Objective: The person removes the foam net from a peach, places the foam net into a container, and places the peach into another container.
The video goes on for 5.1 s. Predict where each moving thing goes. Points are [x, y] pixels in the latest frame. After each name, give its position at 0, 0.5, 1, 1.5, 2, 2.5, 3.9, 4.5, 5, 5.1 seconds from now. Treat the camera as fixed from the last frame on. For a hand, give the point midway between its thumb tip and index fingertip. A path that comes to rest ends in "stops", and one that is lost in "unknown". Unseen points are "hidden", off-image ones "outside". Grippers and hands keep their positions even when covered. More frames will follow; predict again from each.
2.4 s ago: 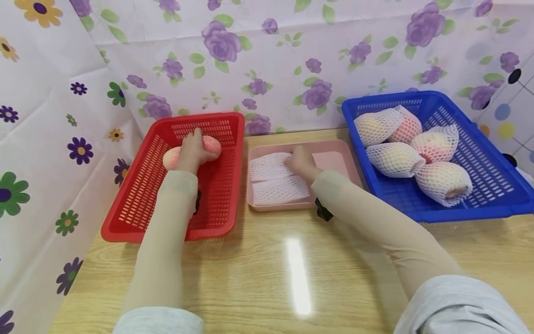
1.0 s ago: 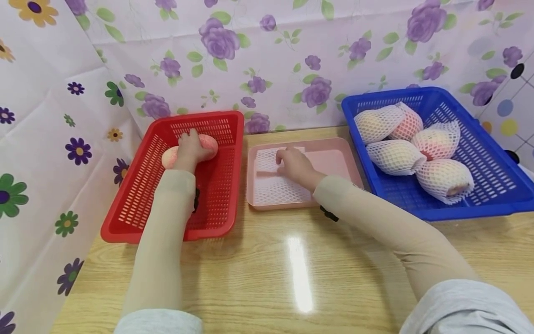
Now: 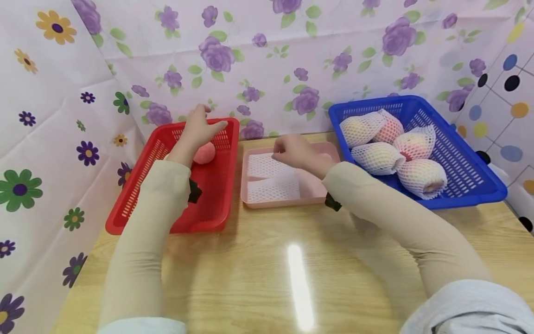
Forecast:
pink and yellow peach: [421, 177] [421, 177] [421, 177] [421, 177] [418, 178] [418, 178] [429, 170] [422, 166] [397, 171] [391, 172]
white foam net: [422, 178] [422, 178] [422, 178] [422, 178] [419, 180] [418, 179] [425, 171] [416, 166] [391, 171] [385, 172]
left hand: [216, 118] [253, 117] [298, 141] [330, 166] [349, 184] [355, 189] [352, 187] [347, 178] [348, 172] [348, 173]
right hand: [272, 157] [313, 138] [364, 136] [398, 147] [412, 165] [414, 172] [422, 165] [412, 161] [390, 166] [384, 168]

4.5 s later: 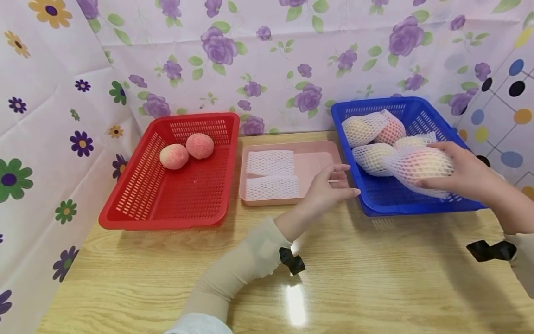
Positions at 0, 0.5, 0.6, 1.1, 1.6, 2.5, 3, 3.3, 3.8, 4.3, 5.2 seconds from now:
pink and yellow peach: [426, 169] [401, 174] [396, 175] [356, 184] [327, 180] [309, 178] [312, 178] [309, 180] [305, 181] [301, 182] [296, 184]
white foam net: [421, 169] [396, 174] [390, 175] [351, 185] [323, 181] [309, 179] [312, 179] [311, 181] [307, 183] [308, 184] [312, 187]
left hand: [350, 179] [352, 173] [352, 174] [332, 178] [308, 178] [287, 173] [273, 175] [276, 182] [277, 183] [280, 185] [288, 188]
right hand: [415, 163] [394, 168] [388, 170] [351, 178] [329, 176] [314, 179] [318, 178] [316, 180] stops

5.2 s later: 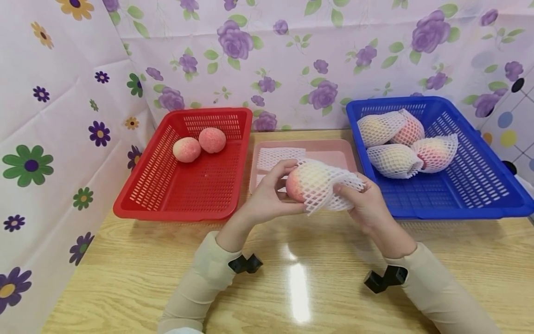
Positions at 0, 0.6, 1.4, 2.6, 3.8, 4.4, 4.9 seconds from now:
pink and yellow peach: [309, 182] [301, 180] [262, 167] [185, 131] [184, 147] [185, 158] [184, 165]
white foam net: [325, 186] [326, 183] [321, 159] [323, 144] [316, 157] stops
left hand: [300, 186] [295, 181] [266, 162] [196, 129] [190, 147] [193, 158] [193, 165]
right hand: [332, 181] [334, 178] [331, 155] [339, 132] [336, 147] [332, 151] [326, 155]

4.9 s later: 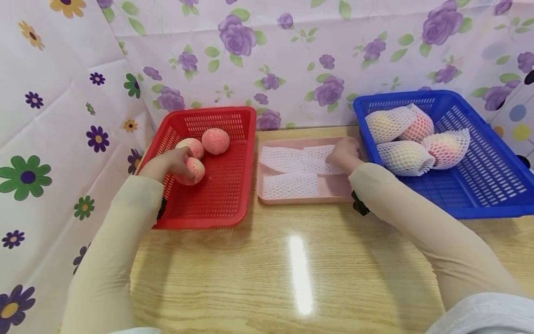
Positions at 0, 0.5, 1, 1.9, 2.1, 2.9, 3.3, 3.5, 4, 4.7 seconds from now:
white foam net: [322, 159] [327, 160] [331, 162] [338, 178] stops
white foam net: [405, 157] [405, 157] [405, 157] [405, 157] [405, 157] [405, 157] [405, 157] [405, 157] [408, 165] [409, 168]
left hand: [197, 167] [194, 166] [196, 154] [241, 135] [255, 133] [318, 151] [344, 168] [356, 177] [379, 196] [385, 198]
right hand: [333, 153] [334, 153] [329, 151] [336, 132] [344, 125] [385, 118] [390, 127] [390, 132] [394, 144] [399, 161]

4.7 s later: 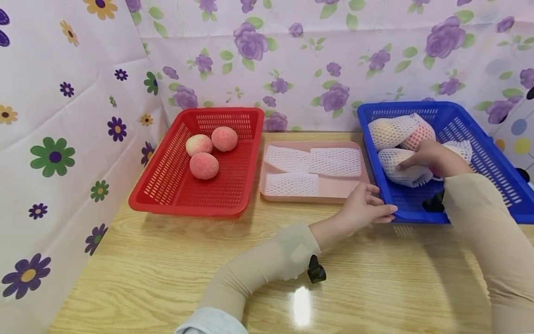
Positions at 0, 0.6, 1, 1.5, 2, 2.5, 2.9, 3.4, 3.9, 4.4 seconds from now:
pale yellow peach: [405, 167] [401, 166] [401, 163] [402, 158] [403, 154] [397, 154] [391, 156] [371, 165] [359, 170] [353, 181]
white foam net: [404, 168] [400, 167] [400, 163] [400, 159] [402, 154] [394, 154] [388, 155] [367, 164] [354, 169] [348, 181]
left hand: [382, 199] [381, 199] [382, 199] [378, 197] [363, 183] [359, 168] [360, 165] [351, 168] [335, 176] [324, 184]

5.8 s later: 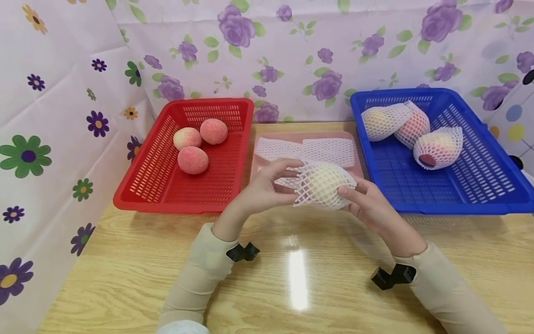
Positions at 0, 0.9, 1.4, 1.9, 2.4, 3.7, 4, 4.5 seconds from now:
pale yellow peach: [327, 185] [319, 186] [314, 185] [307, 186] [297, 194] [251, 149] [234, 125] [219, 112]
white foam net: [320, 185] [327, 187] [326, 186] [322, 190] [317, 196] [319, 168] [325, 162] [323, 160]
left hand: [297, 180] [302, 183] [300, 183] [298, 184] [292, 192] [250, 146] [232, 120] [217, 106]
right hand: [330, 182] [331, 187] [332, 185] [325, 189] [321, 190] [336, 157] [339, 152] [335, 150]

